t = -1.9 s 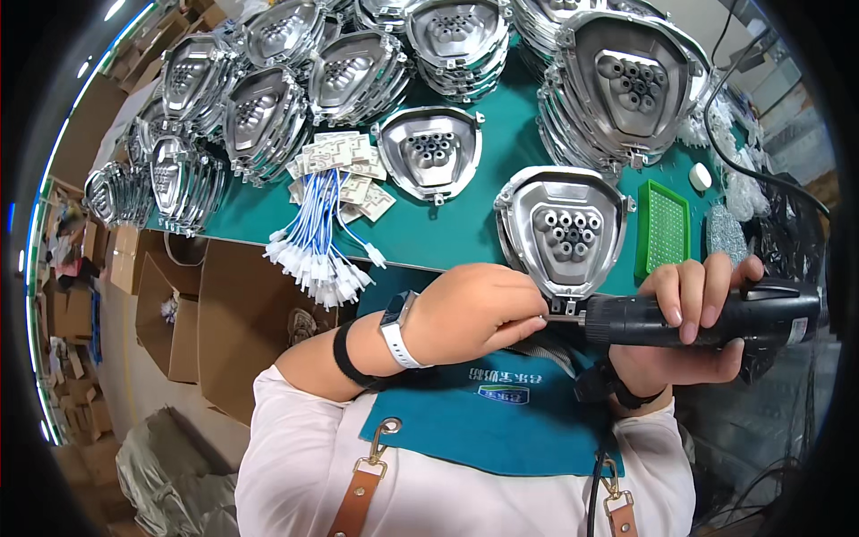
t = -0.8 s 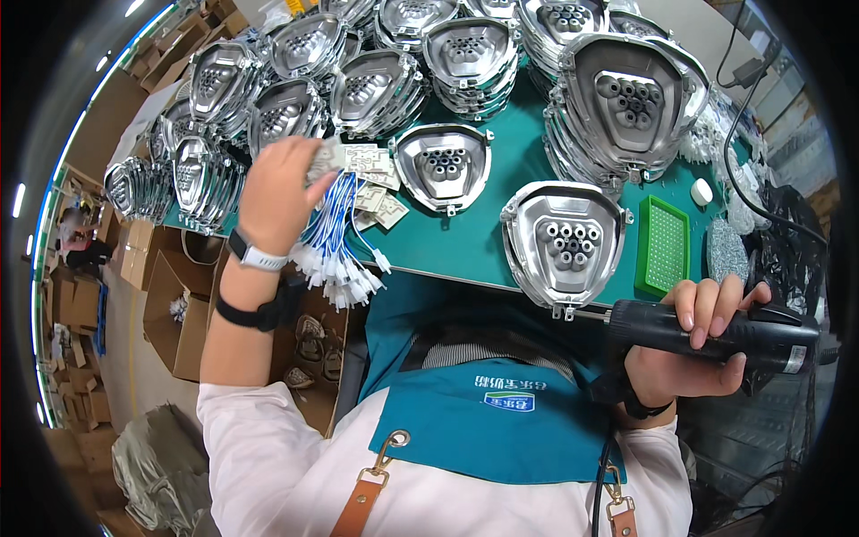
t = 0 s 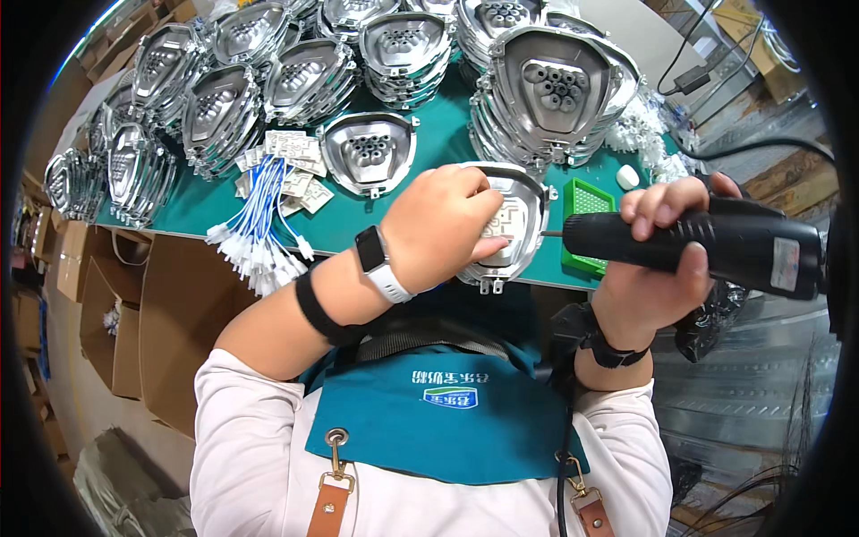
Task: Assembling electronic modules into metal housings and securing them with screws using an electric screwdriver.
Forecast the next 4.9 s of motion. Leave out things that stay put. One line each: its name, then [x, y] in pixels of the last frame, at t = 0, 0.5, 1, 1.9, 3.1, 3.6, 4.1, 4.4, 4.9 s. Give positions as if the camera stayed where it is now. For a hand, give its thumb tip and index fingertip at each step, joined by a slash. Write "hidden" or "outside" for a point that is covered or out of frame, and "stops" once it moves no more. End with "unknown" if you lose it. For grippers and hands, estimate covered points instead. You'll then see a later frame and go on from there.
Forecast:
black electric screwdriver: [698, 246] [644, 181] [623, 167] [706, 221] [649, 146] [646, 142] [710, 217] [624, 211] [595, 189]
right hand: [708, 259]/[716, 163] [607, 181]/[631, 108] [579, 166]/[608, 103] [710, 212]/[721, 177] [627, 136]/[642, 125] [620, 137]/[638, 125] [749, 227]/[748, 170] [616, 244]/[672, 137] [553, 214]/[614, 122]

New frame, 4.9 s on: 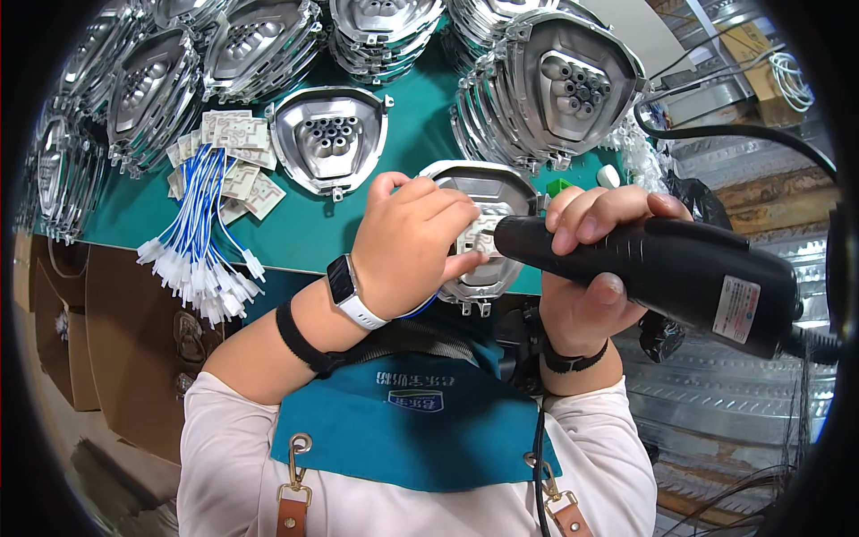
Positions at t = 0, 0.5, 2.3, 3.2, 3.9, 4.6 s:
black electric screwdriver: [647, 266] [672, 275] [647, 149] [714, 340] [698, 332] [668, 236]
shiny metal housing: [482, 230] [482, 230] [154, 402] hidden hidden hidden
white circuit module with blue and white wires: [482, 232] [480, 234] [155, 407] hidden hidden hidden
white circuit module with blue and white wires: hidden hidden hidden [256, 134] [138, 214] [484, 231]
left hand: [473, 261]/[474, 214] [472, 259]/[472, 217] [145, 390]/[153, 393] [259, 147]/[265, 110] [163, 256]/[129, 154] [477, 251]/[488, 211]
right hand: [596, 289]/[677, 182] [644, 328]/[696, 182] [627, 137]/[638, 126] [739, 389]/[755, 328] [723, 369]/[738, 297] [655, 244]/[675, 163]

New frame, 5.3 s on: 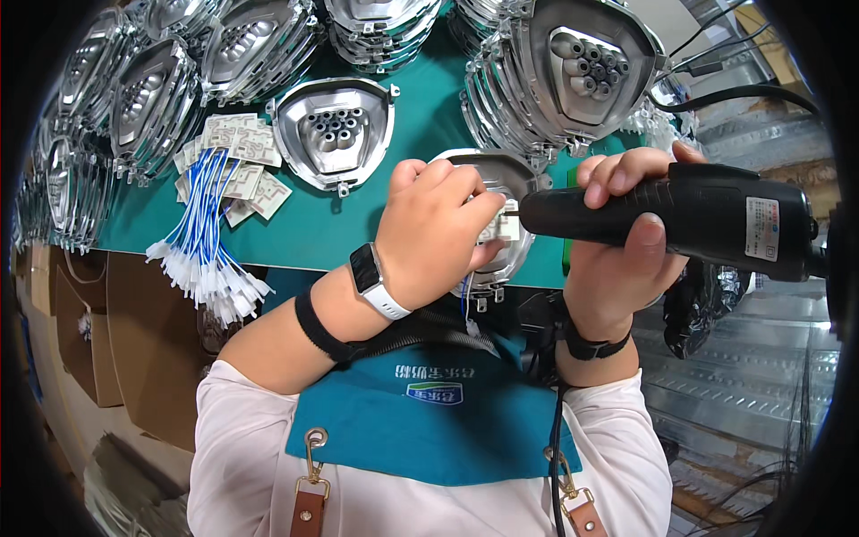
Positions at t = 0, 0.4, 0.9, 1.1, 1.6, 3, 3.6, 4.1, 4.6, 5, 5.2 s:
black electric screwdriver: [667, 215] [664, 211] [659, 199] [651, 192] [658, 195] [672, 137] [757, 252] [699, 281] [680, 251] [623, 176] [576, 152]
right hand: [651, 225]/[678, 132] [657, 219]/[680, 126] [669, 207]/[678, 119] [664, 208]/[659, 110] [632, 232]/[628, 98] [651, 119]/[666, 118] [806, 306]/[799, 223] [758, 364]/[766, 218] [732, 280]/[726, 186] [597, 197]/[631, 143] [553, 194]/[597, 122]

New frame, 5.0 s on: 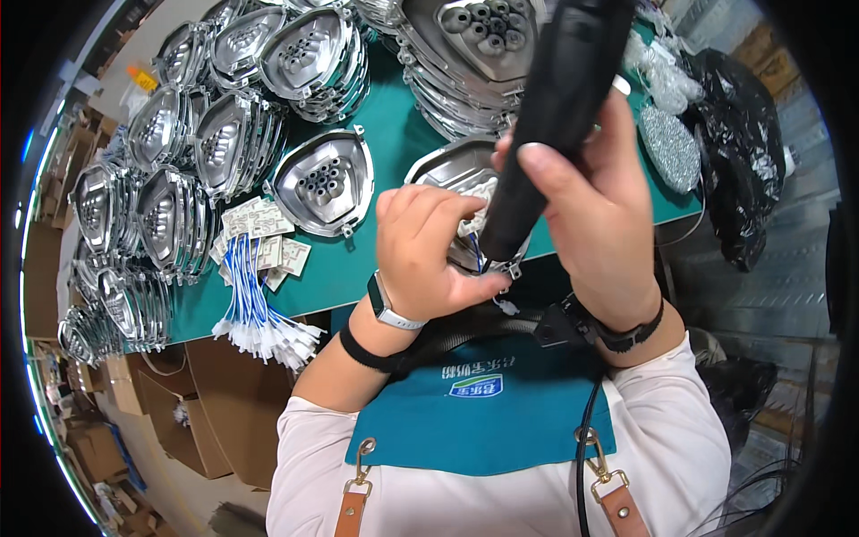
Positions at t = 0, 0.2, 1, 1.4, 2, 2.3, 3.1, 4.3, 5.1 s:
black electric screwdriver: [554, 114] [494, 118] [460, 137] [447, 152] [468, 134] [451, 136] [521, 103] [583, 160] [529, 148]
left hand: [508, 266]/[477, 210] [491, 277]/[471, 228] [423, 262]/[464, 227] [413, 259]/[466, 255] [426, 269]/[459, 248] [426, 280]/[469, 259] [484, 249]/[465, 217] [481, 236]/[456, 200] [483, 237]/[459, 203]
right hand: [532, 149]/[552, 77] [484, 168]/[508, 77] [452, 199]/[502, 86] [432, 210]/[437, 127] [441, 201]/[456, 118] [431, 213]/[452, 113] [466, 239]/[573, 75] [589, 170]/[615, 39] [518, 198]/[500, 38]

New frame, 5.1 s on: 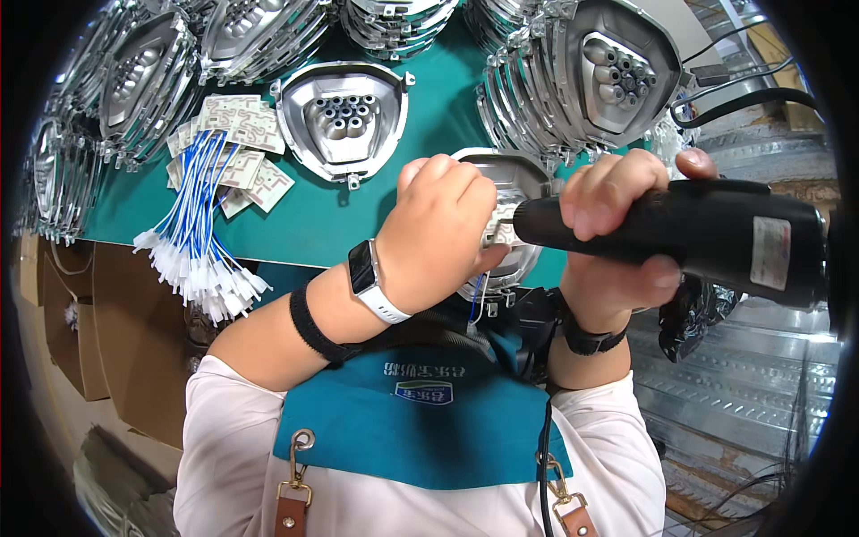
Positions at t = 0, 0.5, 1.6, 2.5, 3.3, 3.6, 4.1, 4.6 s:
black electric screwdriver: [674, 231] [730, 317] [714, 242] [698, 271] [716, 335] [717, 336] [717, 326] [711, 328]
shiny metal housing: [499, 220] [499, 220] [149, 375] hidden hidden hidden hidden hidden
white circuit module with blue and white wires: [501, 226] [508, 228] [148, 379] hidden hidden hidden hidden hidden
white circuit module with blue and white wires: hidden hidden hidden hidden [260, 135] [263, 142] [438, 276] [486, 285]
left hand: [488, 249]/[491, 209] [497, 250]/[495, 209] [171, 339]/[191, 318] [226, 411]/[227, 382] [241, 164]/[253, 126] [247, 167]/[260, 126] [405, 326]/[427, 210] [470, 313]/[490, 269]
right hand: [677, 277]/[678, 122] [761, 383]/[794, 274] [719, 229]/[728, 209] [685, 268]/[706, 226] [740, 398]/[776, 306] [744, 401]/[779, 307] [752, 391]/[783, 298] [732, 394]/[771, 270]

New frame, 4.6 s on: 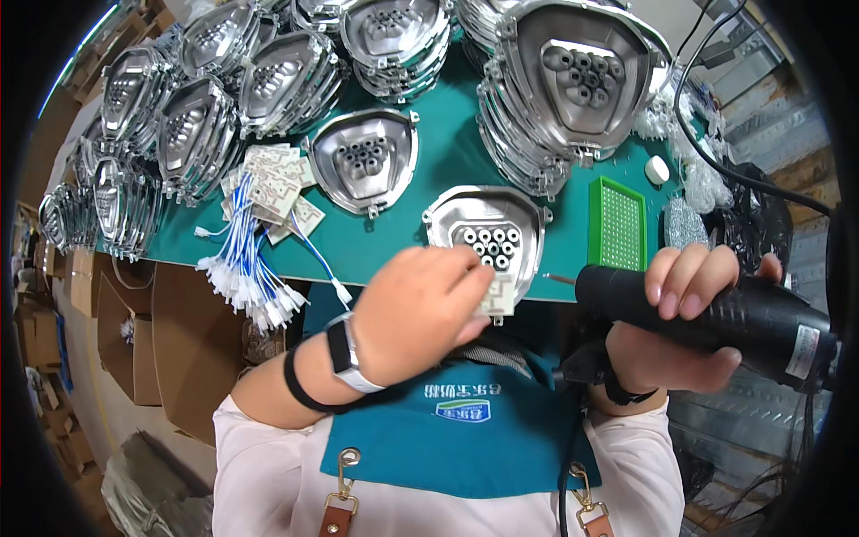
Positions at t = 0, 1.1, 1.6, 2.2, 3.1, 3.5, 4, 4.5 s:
black electric screwdriver: [709, 315] [645, 239] [624, 222] [603, 176] [717, 272] [713, 256] [711, 265] [720, 319]
white circuit module with blue and white wires: [489, 293] [485, 251] [486, 250] [487, 253] [481, 252] [482, 252] [483, 253] [502, 261]
left hand: [477, 320]/[489, 276] [479, 276]/[484, 234] [478, 273]/[484, 234] [478, 275]/[484, 240] [470, 276]/[477, 236] [470, 275]/[477, 237] [471, 275]/[477, 234] [481, 286]/[481, 247]
right hand: [735, 391]/[778, 238] [646, 262]/[666, 133] [612, 238]/[633, 121] [541, 224]/[555, 100] [733, 273]/[741, 226] [725, 264]/[726, 202] [707, 251]/[734, 222] [761, 384]/[791, 280]

